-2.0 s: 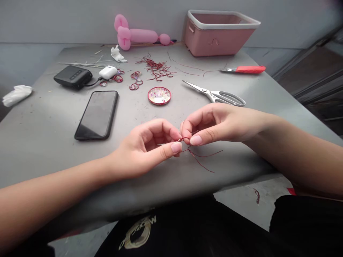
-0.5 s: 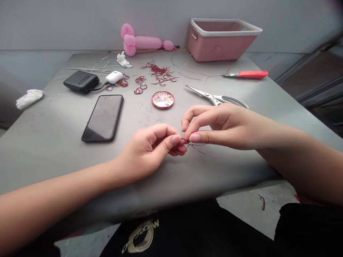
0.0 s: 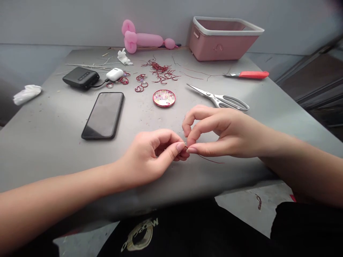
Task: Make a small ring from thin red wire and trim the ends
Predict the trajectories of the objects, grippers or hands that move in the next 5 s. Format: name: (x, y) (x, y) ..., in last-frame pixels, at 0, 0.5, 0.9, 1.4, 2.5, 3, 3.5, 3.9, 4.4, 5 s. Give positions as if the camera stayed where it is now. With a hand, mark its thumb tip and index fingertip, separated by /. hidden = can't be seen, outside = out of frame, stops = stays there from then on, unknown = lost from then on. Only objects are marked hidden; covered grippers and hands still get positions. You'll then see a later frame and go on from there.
small red wire ring: (186, 148) (187, 140) (188, 141) (189, 145) (183, 134) (176, 126) (165, 114) (166, 115) (168, 123) (170, 128)
silver scissors: (218, 98) (218, 98) (218, 98) (218, 98) (218, 98) (207, 103) (199, 108) (194, 111) (192, 116) (194, 119)
left hand: (188, 146)/(185, 156) (191, 143)/(183, 144) (194, 151)/(186, 144) (192, 149)/(187, 148) (187, 140)/(180, 140) (180, 130)/(177, 125) (173, 118)/(168, 116) (171, 119)/(166, 111) (172, 126)/(170, 114) (174, 131)/(173, 121)
right hand: (188, 151)/(191, 152) (190, 144)/(191, 144) (190, 139)/(197, 143) (194, 148)/(192, 150) (201, 115)/(201, 118) unknown

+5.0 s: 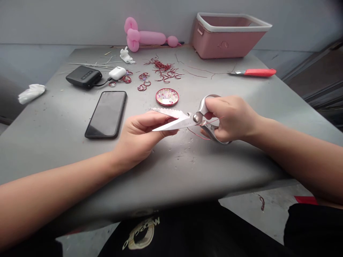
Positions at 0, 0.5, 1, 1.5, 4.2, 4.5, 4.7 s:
small red wire ring: (175, 128) (176, 128) (178, 126) (179, 131) hidden (184, 134) (185, 137)
silver scissors: (199, 119) (199, 119) (202, 119) (203, 123) (221, 96) stops
left hand: (179, 130)/(177, 120) (179, 130)/(179, 122) (184, 134)/(184, 129) (179, 133)/(191, 134) unknown
right hand: (204, 126)/(213, 117) (203, 125)/(213, 118) (206, 115)/(220, 113) (209, 118)/(222, 115) unknown

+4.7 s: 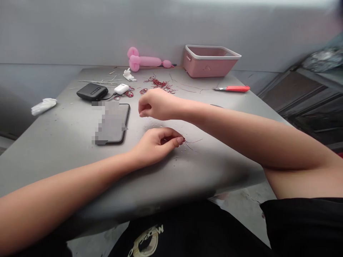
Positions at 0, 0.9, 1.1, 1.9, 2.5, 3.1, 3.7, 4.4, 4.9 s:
small red wire ring: (182, 140) (168, 115) (168, 115) (167, 112) (170, 116) (168, 121) (171, 130) (175, 135) (168, 123)
left hand: (186, 139)/(182, 144) (166, 119)/(165, 113) (166, 117)/(164, 108) (168, 118)/(161, 108) (170, 118)/(166, 120) (171, 120)/(166, 121) (179, 133)/(172, 134) (173, 138)/(173, 141) (173, 119)/(168, 125)
right hand: (143, 113)/(143, 117) (181, 123)/(174, 115) (177, 125)/(174, 121) (170, 122)/(170, 121) (176, 114)/(176, 113) (171, 125)/(171, 126) (177, 124)/(177, 127) (177, 128)/(181, 129) (177, 122)/(177, 130)

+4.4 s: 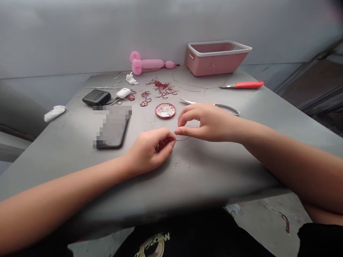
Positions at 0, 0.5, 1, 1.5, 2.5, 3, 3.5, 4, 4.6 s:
small red wire ring: (174, 139) (165, 127) (172, 135) (172, 140) (166, 130) (163, 123) (164, 121) (164, 121) (167, 127)
left hand: (171, 143)/(171, 146) (169, 123)/(164, 129) (178, 137)/(174, 140) (176, 144)/(175, 146) (169, 127)/(167, 131) (173, 129)/(169, 128) (171, 131)/(170, 129) (171, 126)/(167, 131) (176, 135)/(169, 138)
right hand: (175, 131)/(181, 133) (174, 126)/(175, 134) (177, 121)/(177, 124) (183, 133)/(184, 135) (175, 126)/(177, 130) (174, 127)/(172, 132) (166, 131)/(169, 141) (169, 123)/(169, 122) (168, 127)/(174, 129)

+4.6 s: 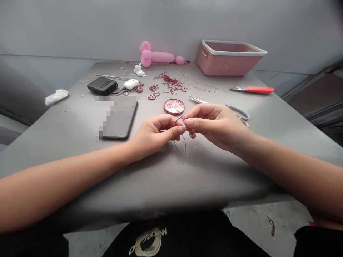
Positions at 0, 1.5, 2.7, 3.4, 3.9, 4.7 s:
small red wire ring: (181, 122) (180, 121) (178, 134) (177, 139) (177, 138) hidden
left hand: (190, 131)/(179, 134) (191, 135)/(186, 135) (183, 135)/(187, 128) (172, 149)/(198, 131) (165, 128)/(189, 153) (166, 135)/(150, 176)
right hand: (184, 122)/(188, 124) (185, 116)/(186, 125) (179, 131)/(183, 133) unknown

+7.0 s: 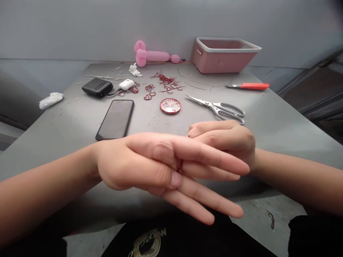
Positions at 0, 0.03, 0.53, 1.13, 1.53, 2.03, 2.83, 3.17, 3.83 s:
small red wire ring: (180, 167) (182, 171) (173, 163) (164, 155) (174, 146) (176, 142) (180, 164) (187, 162) (177, 114)
left hand: (184, 188)/(271, 180) (183, 190)/(271, 182) (180, 230)/(274, 211) (166, 176)/(203, 167) (172, 168)/(211, 131) (180, 174)/(214, 139) (186, 178)/(230, 178) (190, 166)/(217, 161) (180, 115)/(174, 118)
right hand: (189, 159)/(186, 163) (189, 161)/(188, 166) (191, 159)/(188, 178) (177, 151)/(175, 154) (177, 140)/(175, 145) (179, 138)/(183, 145) (179, 151)/(180, 159) (188, 147)/(188, 157) (178, 123)/(174, 124)

